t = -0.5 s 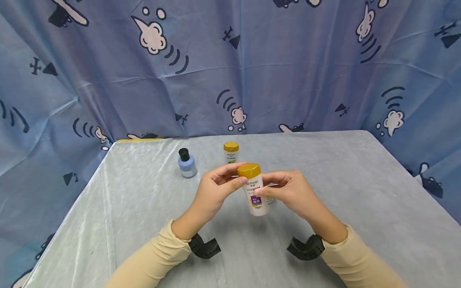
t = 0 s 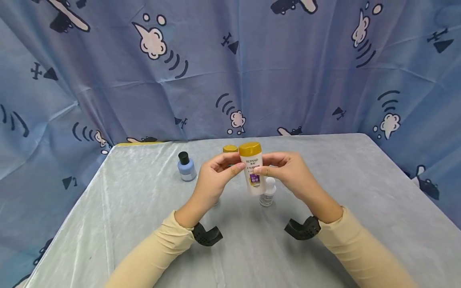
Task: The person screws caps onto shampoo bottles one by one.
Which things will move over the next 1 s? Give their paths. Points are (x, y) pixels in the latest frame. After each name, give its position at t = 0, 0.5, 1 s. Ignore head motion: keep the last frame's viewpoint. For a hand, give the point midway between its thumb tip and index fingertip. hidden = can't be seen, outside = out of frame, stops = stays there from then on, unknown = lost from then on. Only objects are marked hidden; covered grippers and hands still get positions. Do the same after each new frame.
white shampoo bottle with gold cap and purple label: (253, 169) (264, 150) (273, 147)
left hand: (251, 161) (265, 144) (276, 141)
right hand: (261, 165) (271, 147) (280, 143)

